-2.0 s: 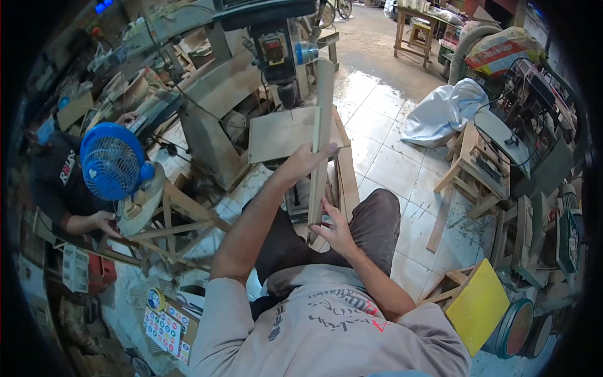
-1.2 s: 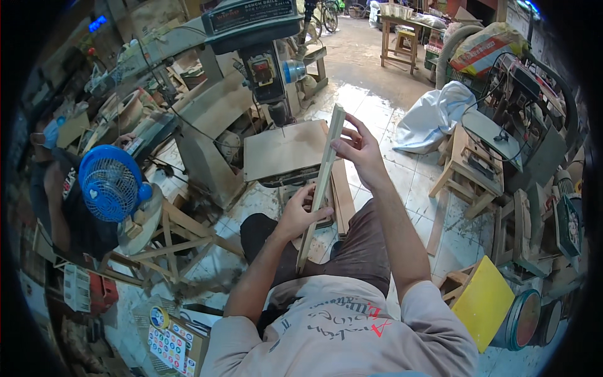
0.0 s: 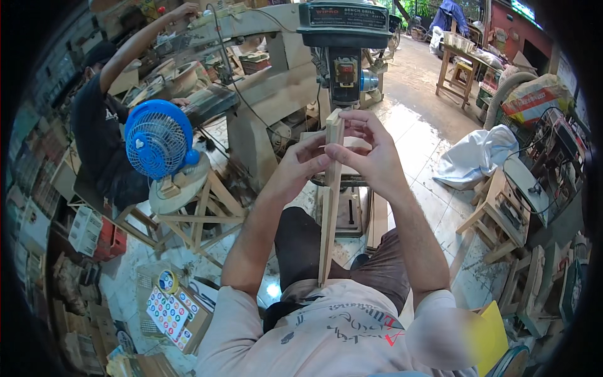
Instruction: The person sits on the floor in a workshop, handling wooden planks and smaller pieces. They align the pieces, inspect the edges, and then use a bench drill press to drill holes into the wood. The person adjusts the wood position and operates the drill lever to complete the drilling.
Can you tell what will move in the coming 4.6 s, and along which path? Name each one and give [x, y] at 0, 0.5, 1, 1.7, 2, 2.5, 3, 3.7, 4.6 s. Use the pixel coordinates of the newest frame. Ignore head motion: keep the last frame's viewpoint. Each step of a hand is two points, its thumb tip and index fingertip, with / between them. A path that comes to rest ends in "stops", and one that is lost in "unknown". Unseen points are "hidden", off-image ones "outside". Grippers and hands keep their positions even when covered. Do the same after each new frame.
wooden jig board with edge strips: [329, 188] [327, 196] [326, 203] [272, 215] [278, 213] [283, 213] [296, 210] [291, 211] [290, 195]
wooden plank with drilled holes: [334, 188] [332, 196] [333, 203] [277, 204] [283, 203] [290, 205] [302, 208] [297, 207] [331, 213]
left hand: [329, 158]/[333, 134] [333, 164]/[333, 134] [339, 190]/[341, 174] [226, 179]/[256, 168] [245, 183]/[279, 178] [272, 180]/[289, 184] [307, 210]/[301, 199] [303, 212]/[298, 203] [296, 210]/[294, 192]
right hand: [330, 150]/[340, 117] [332, 153]/[341, 123] [328, 140]/[340, 112] [338, 261]/[341, 233] [339, 264]/[341, 240] [339, 267]/[339, 244] [335, 275]/[332, 251] [339, 276]/[336, 247] [362, 264]/[353, 247]

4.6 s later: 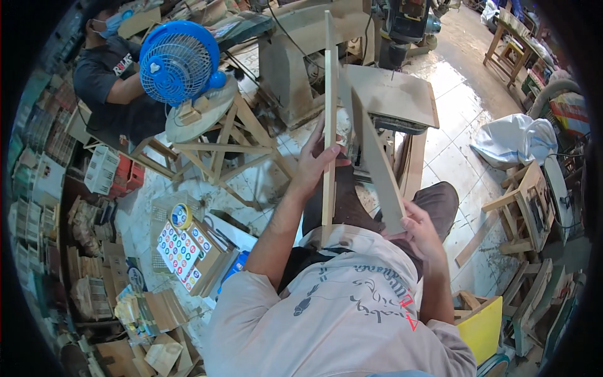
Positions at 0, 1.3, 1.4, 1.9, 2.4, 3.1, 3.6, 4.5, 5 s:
wooden jig board with edge strips: [330, 127] [325, 117] [323, 117] [329, 110] [324, 120] [304, 153] [293, 162] [289, 165] [284, 163]
wooden plank with drilled holes: [374, 156] [362, 133] [368, 136] [372, 130] [476, 137] [471, 257] [463, 266] [483, 237] [477, 239]
left hand: [336, 145]/[335, 125] [341, 126]/[338, 113] [335, 129]/[336, 115] [341, 136]/[341, 119] [335, 137]/[338, 113] [309, 147]/[310, 136] [297, 156]/[297, 149] [293, 161]/[290, 155] [287, 152]/[289, 153]
right hand: [400, 222]/[391, 199] [386, 242]/[382, 217] [391, 234]/[384, 219] [387, 237]/[382, 222] [444, 238]/[447, 226] [452, 278]/[451, 275] [441, 292]/[442, 295] [468, 264]/[468, 268] [418, 280]/[415, 288]

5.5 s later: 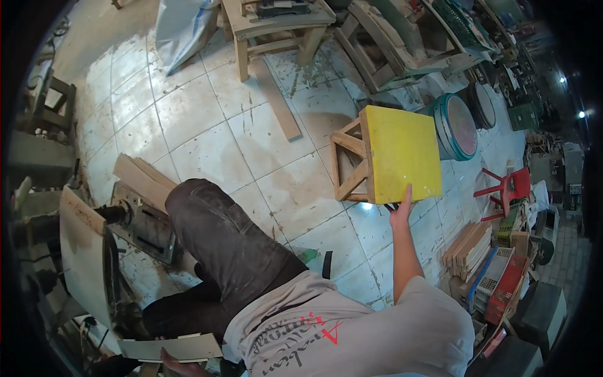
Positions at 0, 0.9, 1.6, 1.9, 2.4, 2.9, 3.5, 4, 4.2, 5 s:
wooden jig board with edge strips: [171, 349] [172, 352] [180, 351] [179, 346] [178, 347] [180, 345] [179, 345] [185, 359] [176, 358] [161, 356]
yellow-topped wooden stool: [393, 156] [354, 69] stops
left hand: [161, 351]/[158, 338] [165, 357]/[159, 343] [172, 355]/[168, 342] [170, 350]/[167, 335] [168, 352]/[166, 336] [172, 352]/[169, 334] [169, 351]/[167, 335] [172, 365]/[171, 351] [160, 363]/[159, 350] [150, 350]/[151, 341]
right hand: [416, 190]/[413, 192] [375, 86]/[385, 93] [290, 94]/[309, 83] [160, 202]/[159, 185] [168, 204]/[167, 186] [188, 207]/[184, 199] [148, 197]/[156, 160] [276, 157]/[290, 135] [288, 155]/[306, 136] [293, 146]/[306, 136]

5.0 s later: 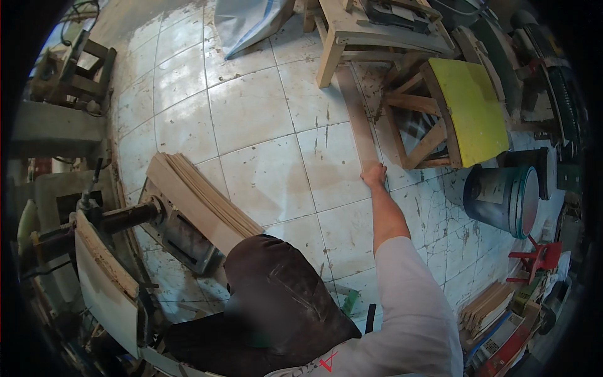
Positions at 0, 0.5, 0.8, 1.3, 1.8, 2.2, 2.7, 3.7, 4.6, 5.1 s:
wooden jig board with edge strips: [179, 369] [180, 369] [183, 372] [185, 371] [189, 370] [198, 371] [202, 367] hidden outside outside
wooden plank with drilled holes: [358, 118] [364, 133] [363, 132] [363, 134] [363, 134] [363, 141] stops
wooden plank with white smudge: [193, 207] [193, 207] [193, 207] [193, 207] [193, 207] [193, 207] [193, 196] [208, 301] outside outside
left hand: [169, 365]/[170, 352] [167, 362]/[169, 351] [170, 365]/[171, 354] [190, 376]/[179, 369] [169, 369]/[174, 357] [176, 374]/[183, 359] [186, 374]/[191, 356] outside/[154, 368] outside outside
right hand: [361, 176]/[377, 167] [369, 190]/[384, 180] [367, 190]/[384, 177] [366, 192]/[383, 181] [366, 196]/[386, 183] [298, 171]/[308, 145] [223, 233]/[218, 213] [246, 346]/[215, 306] outside outside

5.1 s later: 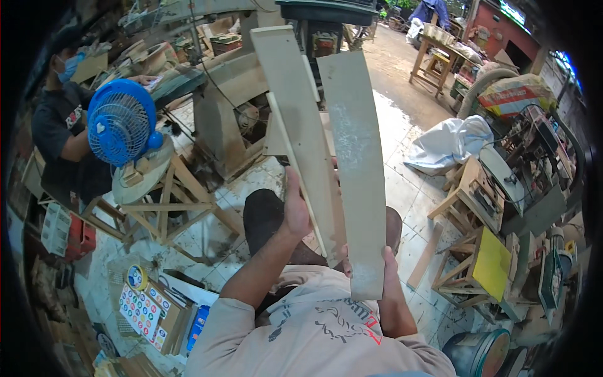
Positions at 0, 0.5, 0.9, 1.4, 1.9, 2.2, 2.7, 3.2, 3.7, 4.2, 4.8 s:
wooden plank with white smudge: [358, 170] [367, 172] [377, 171] [392, 192] [365, 146] [332, 144] [323, 141] [325, 141] [323, 143] stops
left hand: [280, 167]/[330, 160] [284, 165]/[331, 154] [281, 166]/[331, 157] [274, 164]/[318, 146] [292, 167]/[336, 161] [298, 174]/[340, 167] [301, 178]/[349, 174] [304, 179]/[350, 171] [304, 186]/[347, 175] [307, 193]/[349, 179] [309, 194]/[349, 186]
right hand: [392, 247]/[347, 243] [404, 242]/[356, 240] [365, 251]/[377, 214] [387, 224]/[383, 203] [360, 228]/[373, 197] [338, 226]/[350, 196] [332, 221]/[342, 192] [332, 221]/[340, 192] [333, 225]/[338, 198] stops

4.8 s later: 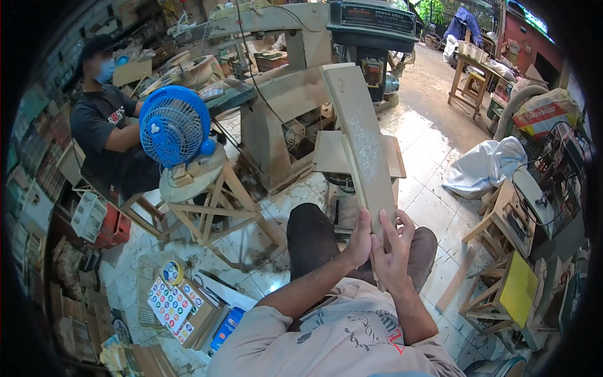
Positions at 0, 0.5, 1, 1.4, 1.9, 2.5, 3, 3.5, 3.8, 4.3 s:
wooden jig board with edge strips: [351, 168] [358, 166] [350, 166] [345, 175] [353, 181] [316, 170] [307, 179] [311, 189] [313, 190] [320, 195]
wooden plank with white smudge: [368, 165] [354, 164] [336, 169] [334, 179] [339, 184] [310, 176] [303, 185] [306, 195] [308, 196] [314, 199]
left hand: [356, 208]/[391, 203] [357, 194]/[369, 190] [334, 170]/[341, 156] [335, 192]/[337, 166] [341, 205]/[346, 176] [293, 176]/[306, 158] [264, 169]/[278, 153] [247, 159]/[260, 143] [250, 161]/[265, 146] [296, 163]/[299, 154]
right hand: [375, 239]/[382, 214] [380, 226]/[389, 203] [371, 234]/[377, 223] [364, 216]/[378, 178] [353, 184]/[358, 164] [360, 249]/[365, 207] [364, 256]/[368, 238] [374, 260]/[377, 240] [373, 256]/[377, 237] [355, 267]/[353, 255]

